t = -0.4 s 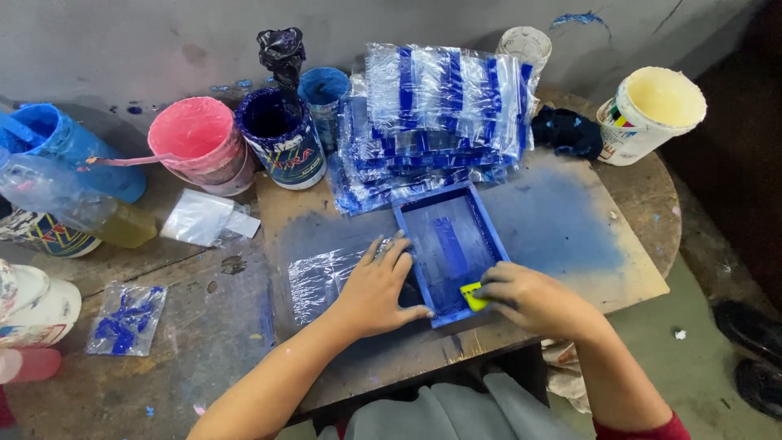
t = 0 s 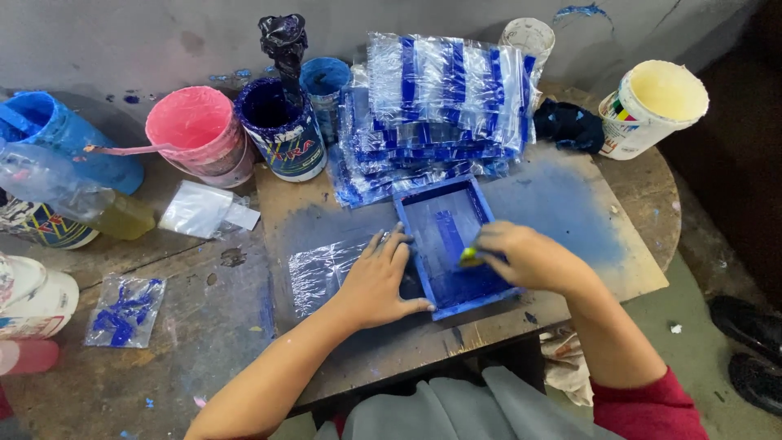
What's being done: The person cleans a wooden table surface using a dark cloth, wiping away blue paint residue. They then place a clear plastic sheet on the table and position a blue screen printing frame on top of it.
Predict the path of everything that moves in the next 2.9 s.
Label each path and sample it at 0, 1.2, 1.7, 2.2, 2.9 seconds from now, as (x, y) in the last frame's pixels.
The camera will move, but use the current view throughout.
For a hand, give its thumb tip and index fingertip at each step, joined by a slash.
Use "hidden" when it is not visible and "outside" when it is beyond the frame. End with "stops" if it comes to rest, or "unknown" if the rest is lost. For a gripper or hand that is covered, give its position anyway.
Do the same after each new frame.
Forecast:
small yellow squeegee: (470, 257) (459, 287) (457, 227) (450, 253) (452, 202)
right hand: (482, 260)/(472, 255) (466, 298)/(460, 285) (467, 231)/(460, 223) (461, 265)/(455, 258) (468, 198)/(462, 198)

